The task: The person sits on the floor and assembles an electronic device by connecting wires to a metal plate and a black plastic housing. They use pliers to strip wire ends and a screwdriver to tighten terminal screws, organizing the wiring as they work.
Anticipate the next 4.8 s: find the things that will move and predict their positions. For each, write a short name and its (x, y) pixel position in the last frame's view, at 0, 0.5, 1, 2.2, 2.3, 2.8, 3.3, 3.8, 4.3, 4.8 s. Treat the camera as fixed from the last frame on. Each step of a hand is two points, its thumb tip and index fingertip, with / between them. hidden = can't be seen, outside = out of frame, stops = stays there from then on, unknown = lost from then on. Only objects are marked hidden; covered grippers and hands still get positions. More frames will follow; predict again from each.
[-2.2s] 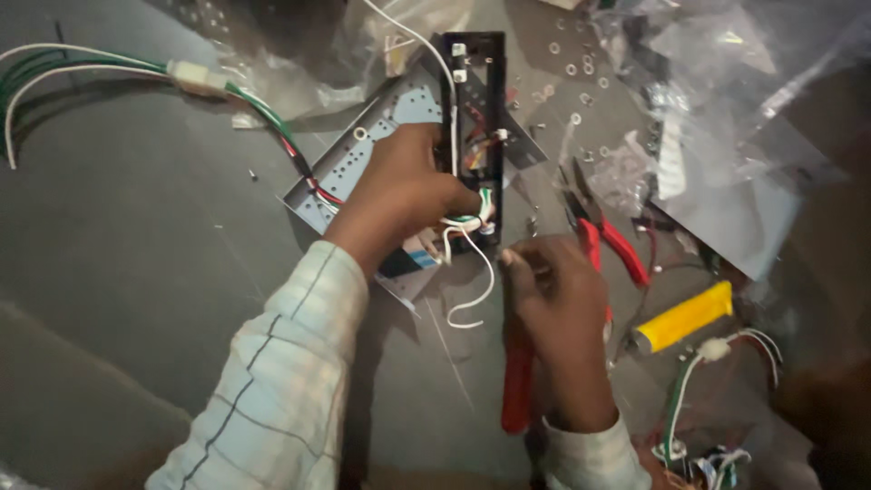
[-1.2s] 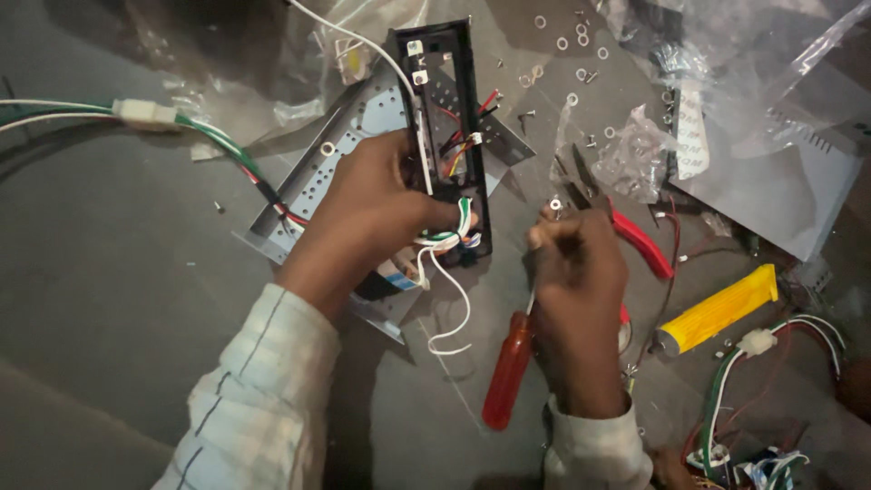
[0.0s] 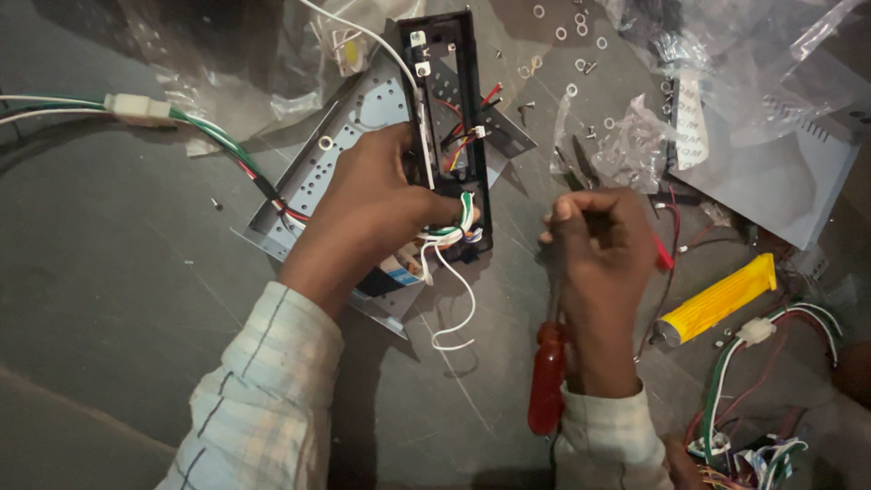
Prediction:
right hand: (560, 202)/(570, 206) (548, 205)/(560, 205) (583, 211)/(585, 197) (576, 240)/(558, 195) (577, 241)/(559, 194) (580, 241)/(567, 191) (581, 244)/(570, 191) (583, 239)/(579, 191) (586, 223)/(591, 189) (549, 214)/(573, 228)

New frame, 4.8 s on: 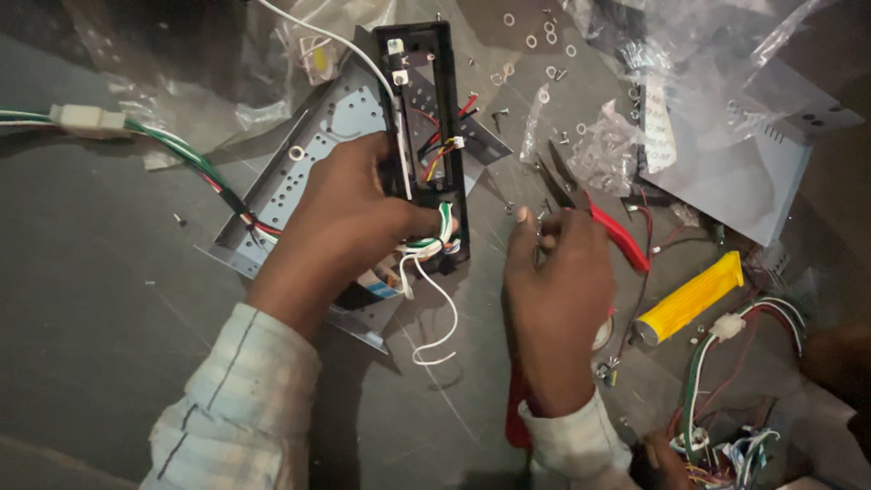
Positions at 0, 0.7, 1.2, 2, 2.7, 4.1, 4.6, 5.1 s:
black plastic housing frame: (422, 143) (425, 144) (423, 141) (423, 142) (424, 142) (427, 132) (432, 132) (436, 131)
red-handled screwdriver: (517, 402) (517, 402) (517, 402) hidden hidden (728, 324) (724, 219) (667, 246)
small metal screw: hidden hidden (533, 215) (526, 218) (527, 216) hidden (538, 159) (509, 178)
left hand: (429, 221)/(420, 180) (430, 223)/(427, 177) (432, 222)/(427, 175) (432, 221)/(430, 175) (433, 217)/(428, 172) (427, 209)/(421, 161) stops
right hand: (521, 217)/(545, 231) (526, 216)/(542, 232) (521, 216)/(539, 225) (518, 219)/(530, 226) (522, 222)/(537, 222) (605, 379)/(597, 353) (679, 291)/(657, 274) (698, 271)/(668, 255)

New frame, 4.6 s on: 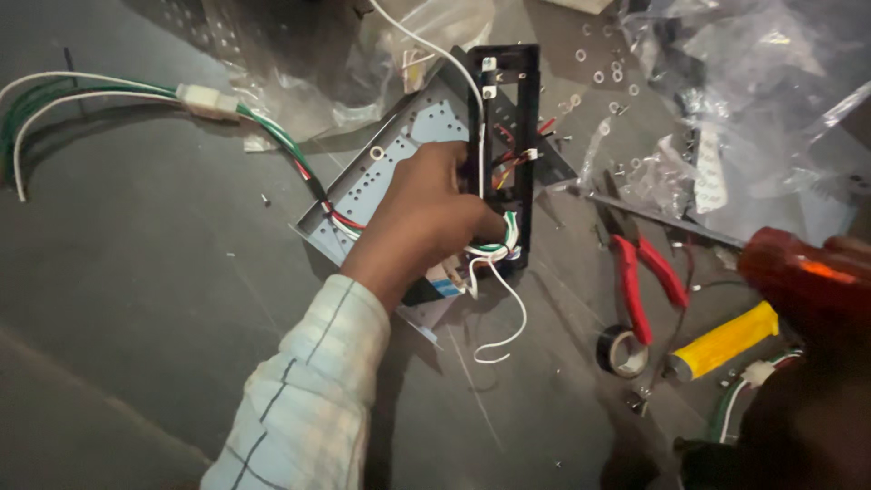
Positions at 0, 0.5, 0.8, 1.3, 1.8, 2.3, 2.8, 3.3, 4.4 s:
red-handled screwdriver: (762, 255) (704, 278) (686, 305) (641, 319) (633, 319) (664, 251) (668, 232) (692, 230) (649, 235)
small metal screw: (573, 191) (542, 207) (545, 199) (530, 205) (526, 208) (527, 211) (521, 209) (522, 204) hidden
left hand: (496, 228)/(489, 184) (502, 232)/(486, 185) (499, 228)/(488, 184) (501, 226)/(484, 189) (498, 229)/(484, 191) (505, 233)/(482, 193) (504, 229)/(488, 183) (500, 227)/(490, 172) (507, 218)/(501, 162)
right hand: (708, 323)/(683, 307) (725, 306)/(693, 291) (734, 313)/(693, 299) (681, 315)/(655, 330) (679, 318)/(648, 327) (732, 312)/(798, 272) (769, 240)/(807, 206) (748, 275)/(788, 247) (694, 266)/(721, 232)

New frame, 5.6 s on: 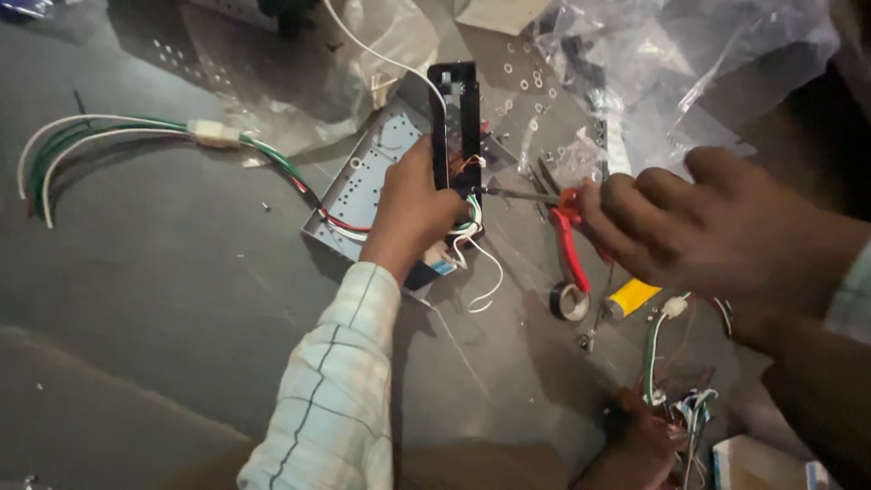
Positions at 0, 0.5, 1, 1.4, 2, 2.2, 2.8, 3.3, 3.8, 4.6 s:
black plastic housing frame: (457, 143) (458, 151) (459, 154) (449, 160) (456, 159) (450, 158) (449, 158) (462, 159) stops
red-handled screwdriver: (569, 203) (573, 204) (574, 205) (570, 220) (566, 199) (566, 214) (567, 210) outside outside (756, 320)
perforated metal chassis with wiring: (381, 191) (381, 198) (381, 198) (375, 207) (373, 202) stops
left hand: (467, 194)/(455, 157) (461, 202)/(456, 159) (458, 200)/(449, 164) (462, 200)/(450, 172) (459, 215)/(449, 178) (456, 214)/(447, 175) (456, 213)/(447, 180) (465, 202)/(453, 168) (496, 128)/(494, 119) (645, 230)/(652, 242)
right hand: (642, 232)/(584, 190) (665, 251)/(614, 184) (639, 224)/(611, 182) (594, 251)/(599, 208) (595, 222)/(620, 217) (589, 240)/(606, 209) (588, 238)/(609, 216) outside/(840, 317) outside (846, 350)/(799, 330)

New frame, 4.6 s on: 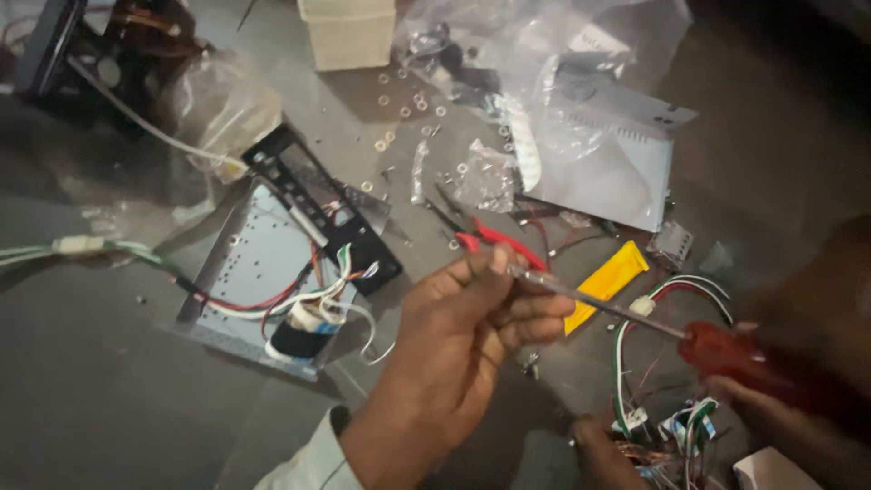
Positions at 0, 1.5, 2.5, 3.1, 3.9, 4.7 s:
black plastic housing frame: (323, 208) (323, 208) (286, 199) (290, 198) (247, 212) (221, 221)
red-handled screwdriver: (697, 343) (655, 165) (423, 325) (425, 313) (286, 334) (347, 354)
perforated metal chassis with wiring: (276, 272) (276, 272) (276, 272) (276, 272) (276, 272) (201, 273)
left hand: (494, 264)/(515, 274) (408, 334)/(478, 271) (323, 260)/(285, 224) (324, 254)/(291, 227) (299, 245)/(263, 216) (290, 215)/(263, 193)
right hand: (811, 379)/(760, 349) (690, 302)/(613, 279) (506, 354)/(494, 305) (502, 368)/(469, 322) (300, 373)/(307, 320) (357, 405)/(378, 420)

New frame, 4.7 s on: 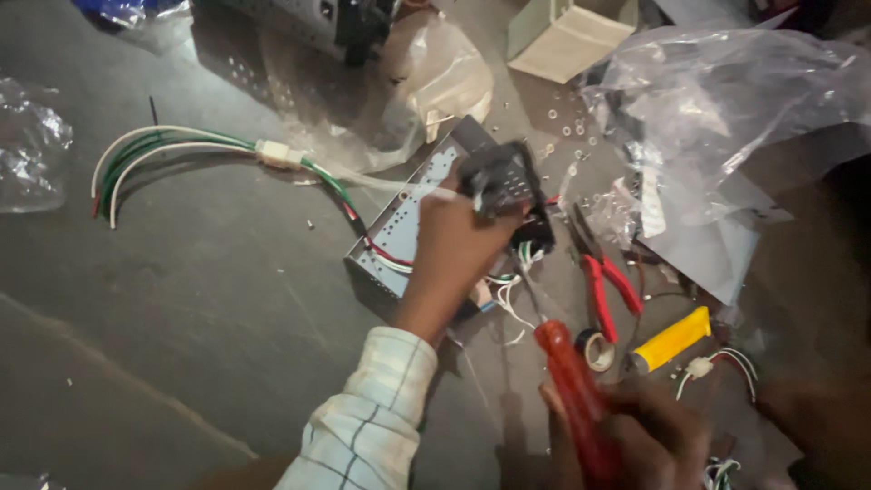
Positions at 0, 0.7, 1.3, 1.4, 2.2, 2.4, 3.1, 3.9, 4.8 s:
black plastic housing frame: (506, 197) (485, 206) (568, 196) (568, 196) (568, 196) (568, 196) (568, 196) (543, 204) (534, 208)
red-handled screwdriver: (558, 350) (549, 379) (727, 434) (733, 440) (717, 425) (734, 428) (758, 429) (635, 416) (573, 359)
perforated metal chassis with wiring: (422, 234) (451, 245) (529, 273) (529, 273) (529, 273) (529, 273) (529, 273) (466, 265) (489, 261)
left hand: (519, 206)/(481, 175) (499, 198)/(480, 189) (676, 264)/(661, 298) (711, 291)/(709, 308) (704, 266)/(700, 295) (686, 257)/(687, 288) (587, 224)/(589, 220) (528, 204)/(499, 181) (523, 203)/(505, 188)
right hand: (554, 398)/(607, 418) (543, 421)/(571, 385) (798, 468)/(767, 446) (812, 462)/(780, 438) (761, 447)/(720, 434) (759, 485)/(781, 445) (752, 479)/(797, 441) (652, 480)/(681, 437) (584, 414)/(600, 371)

